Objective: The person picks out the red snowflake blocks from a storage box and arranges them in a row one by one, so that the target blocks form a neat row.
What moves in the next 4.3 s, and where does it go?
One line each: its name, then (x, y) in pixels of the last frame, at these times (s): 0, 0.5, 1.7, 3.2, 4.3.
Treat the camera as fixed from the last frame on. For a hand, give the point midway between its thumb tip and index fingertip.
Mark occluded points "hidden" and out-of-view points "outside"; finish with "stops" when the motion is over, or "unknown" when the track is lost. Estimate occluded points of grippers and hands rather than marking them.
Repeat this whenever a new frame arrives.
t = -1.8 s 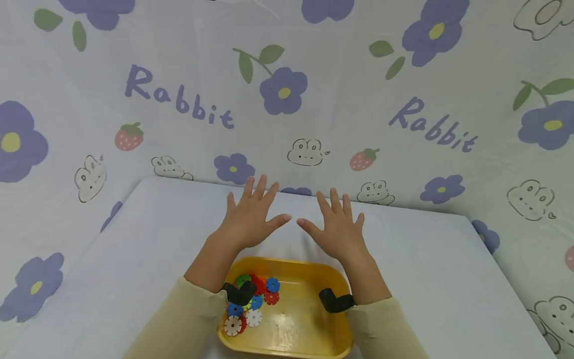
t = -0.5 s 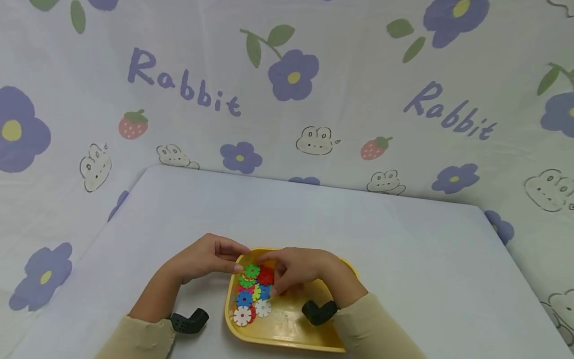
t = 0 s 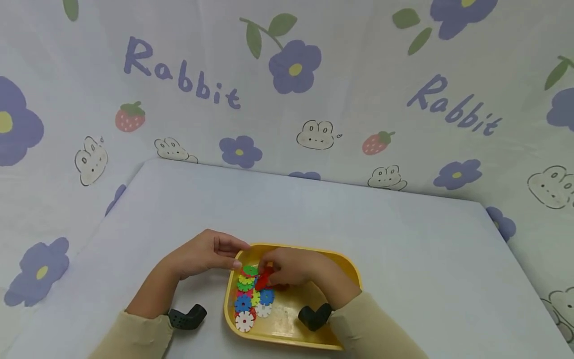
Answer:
red snowflake block: (264, 279) (264, 272) (304, 222) (357, 236) (355, 236)
right hand: (271, 271) (269, 271) (307, 217) (357, 229) (367, 194)

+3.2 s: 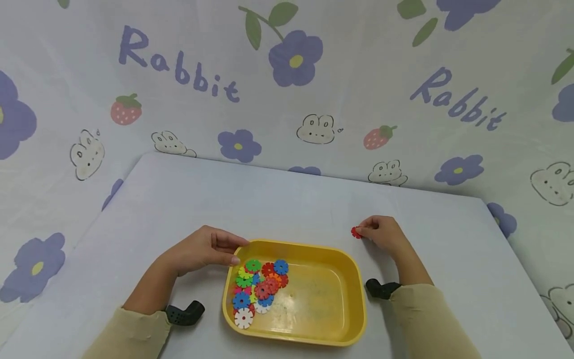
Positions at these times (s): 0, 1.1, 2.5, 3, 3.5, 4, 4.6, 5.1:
red snowflake block: (263, 290) (263, 290) (263, 292) (257, 289) (257, 290) (270, 262) (369, 212) (373, 233)
right hand: (357, 225) (368, 190) (270, 281) (266, 279) (265, 277) (278, 252) (366, 208) (370, 225)

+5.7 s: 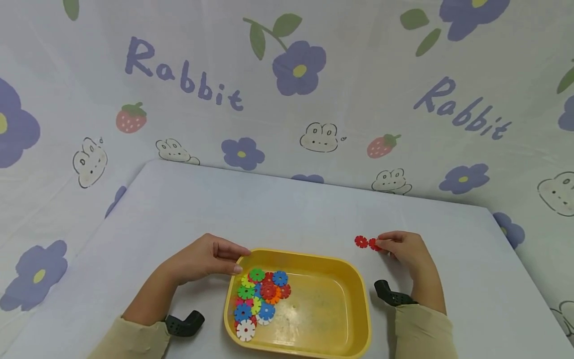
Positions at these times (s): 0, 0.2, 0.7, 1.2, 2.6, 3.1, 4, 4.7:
red snowflake block: (268, 290) (268, 290) (268, 290) (268, 290) (270, 289) (268, 290) (277, 255) (371, 231)
right hand: (374, 234) (373, 235) (372, 235) (367, 215) (274, 288) (269, 286) (283, 251) (369, 224)

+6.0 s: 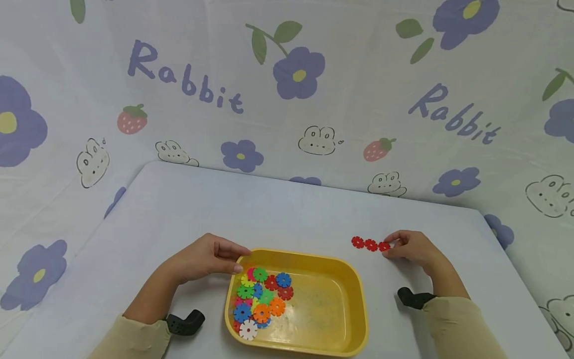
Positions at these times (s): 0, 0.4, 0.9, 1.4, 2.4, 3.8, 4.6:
red snowflake block: (272, 282) (272, 282) (272, 282) (272, 282) (272, 282) (261, 296) (260, 281)
right hand: (379, 242) (379, 242) (375, 226) (306, 234) (276, 277) (268, 289) (268, 276)

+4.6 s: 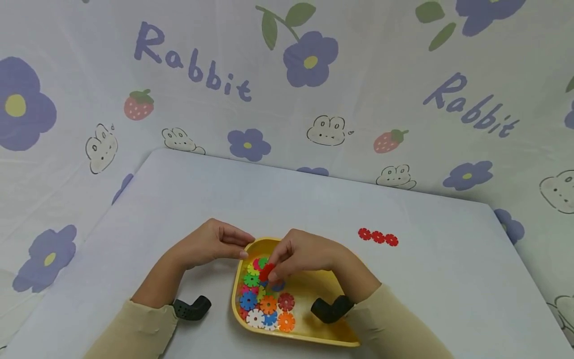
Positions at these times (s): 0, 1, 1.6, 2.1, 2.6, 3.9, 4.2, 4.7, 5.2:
red snowflake block: (267, 272) (393, 236) (408, 240) stops
right hand: (275, 268) (387, 235) (400, 238) (400, 235) (399, 236) (287, 267) (291, 284) stops

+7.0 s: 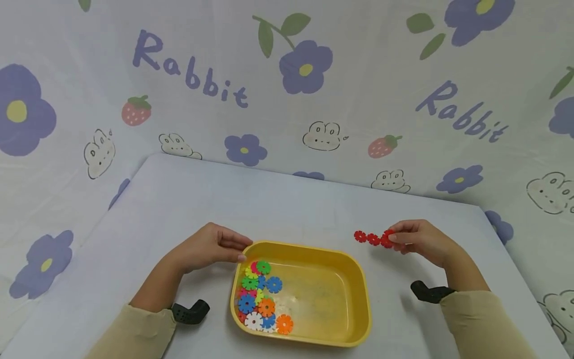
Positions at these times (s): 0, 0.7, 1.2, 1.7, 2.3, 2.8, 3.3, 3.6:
red snowflake block: (390, 236) (412, 245) stops
right hand: (383, 231) (404, 237) (405, 238) (404, 237) (407, 232) (350, 215) (264, 296) (262, 281)

